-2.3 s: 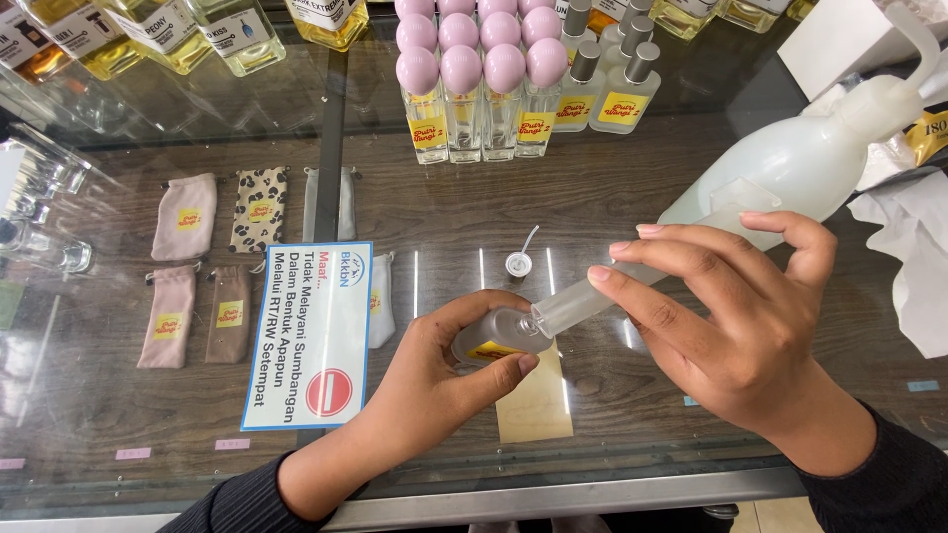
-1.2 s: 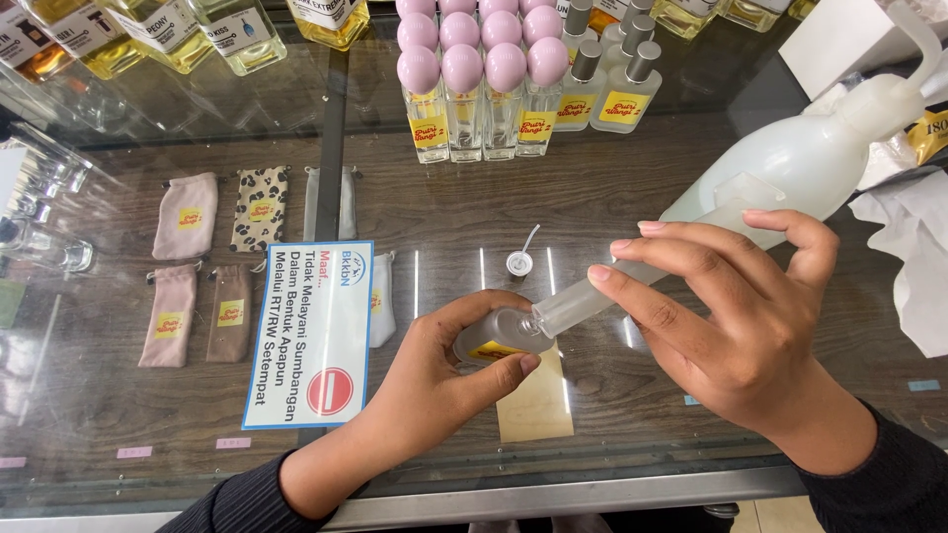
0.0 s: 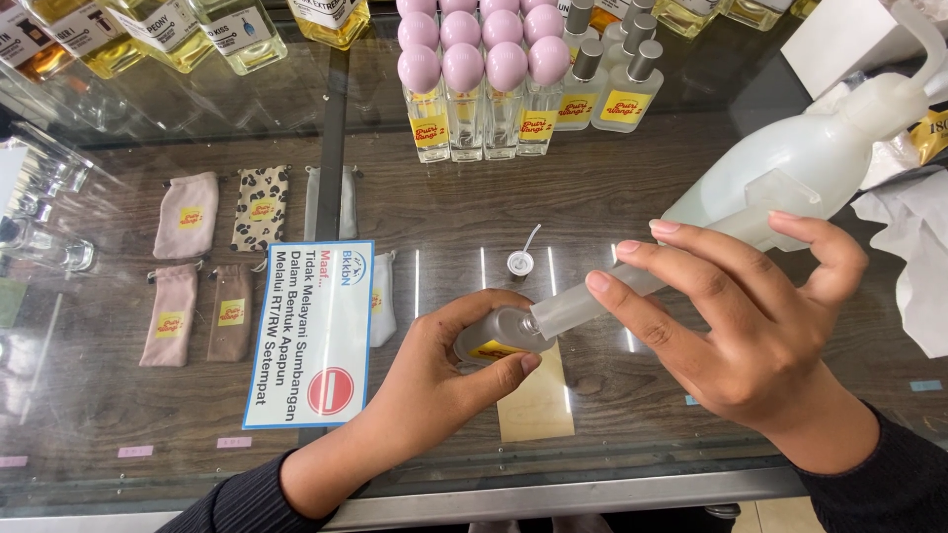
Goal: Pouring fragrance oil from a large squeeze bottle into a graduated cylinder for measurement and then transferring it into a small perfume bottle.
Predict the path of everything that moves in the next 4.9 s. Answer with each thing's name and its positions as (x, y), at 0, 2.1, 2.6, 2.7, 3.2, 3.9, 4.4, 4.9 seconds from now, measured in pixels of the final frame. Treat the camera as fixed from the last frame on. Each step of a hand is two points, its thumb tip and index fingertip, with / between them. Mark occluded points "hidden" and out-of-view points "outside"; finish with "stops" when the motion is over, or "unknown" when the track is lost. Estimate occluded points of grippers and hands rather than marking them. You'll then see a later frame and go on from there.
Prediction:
small frosted perfume bottle with yellow label: (502, 335) (591, 297) (594, 285) (596, 282) (598, 278) (516, 339) (480, 313) (465, 327)
translucent plastic graduated cylinder: (661, 261) (660, 326) (659, 317) (661, 316) (658, 309) (610, 332) (647, 264) (612, 207)
right hand: (617, 260)/(593, 277) (598, 330)/(612, 312) (598, 318)/(609, 307) (600, 318)/(614, 304) (597, 308)/(605, 295) (544, 361)/(546, 323) (642, 272)/(619, 240) (585, 216)/(610, 199)

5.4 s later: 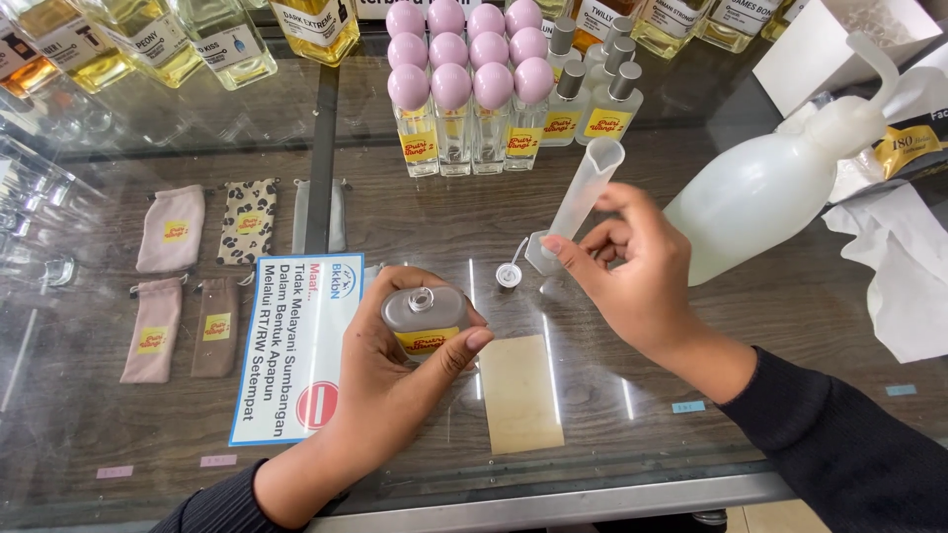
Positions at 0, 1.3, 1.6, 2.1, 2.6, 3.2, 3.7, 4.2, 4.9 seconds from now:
small frosted perfume bottle with yellow label: (425, 321) (470, 333) (480, 347) (484, 360) (490, 360) (502, 379) (490, 363) (497, 370) (495, 373)
silver spray cap with dip tube: (508, 277) (617, 338) (598, 339) (522, 348) (527, 351) (541, 366) (532, 349) (543, 359) (534, 355)
left hand: (486, 329)/(447, 307) (510, 355)/(486, 321) (515, 366)/(498, 331) (528, 388)/(506, 338) (528, 385)/(507, 333) (521, 395)/(526, 355) (527, 388)/(489, 320) (531, 393)/(509, 330) (516, 386)/(501, 370)
right hand: (550, 243)/(597, 209) (614, 332)/(573, 334) (588, 341)/(552, 328) (541, 360)/(506, 331) (534, 375)/(512, 329) (528, 398)/(565, 365) (535, 369)/(514, 345) (526, 384)/(551, 364) (546, 374)/(514, 332)

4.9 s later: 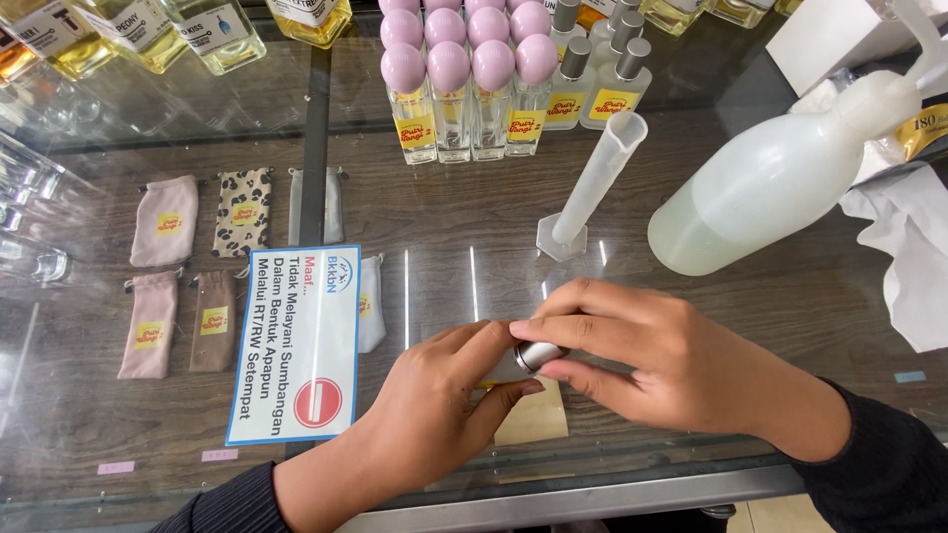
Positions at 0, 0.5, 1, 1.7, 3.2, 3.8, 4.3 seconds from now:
small frosted perfume bottle with yellow label: (498, 370) (498, 367) (501, 371) (517, 386) (505, 377) stops
silver spray cap with dip tube: (539, 354) (541, 358) (536, 365) (555, 375) (542, 362) (553, 379) (549, 375)
left hand: (520, 383)/(504, 367) (533, 385)/(507, 319) (529, 385)/(510, 323) (525, 395)/(539, 363) (535, 384)/(534, 344) (535, 394)/(524, 325) (496, 388)/(519, 323)
right hand: (552, 373)/(517, 329) (543, 381)/(522, 345) (545, 381)/(521, 356) (565, 412)/(603, 379) (578, 429)/(533, 324) (558, 397)/(539, 366) (538, 400)/(535, 365)

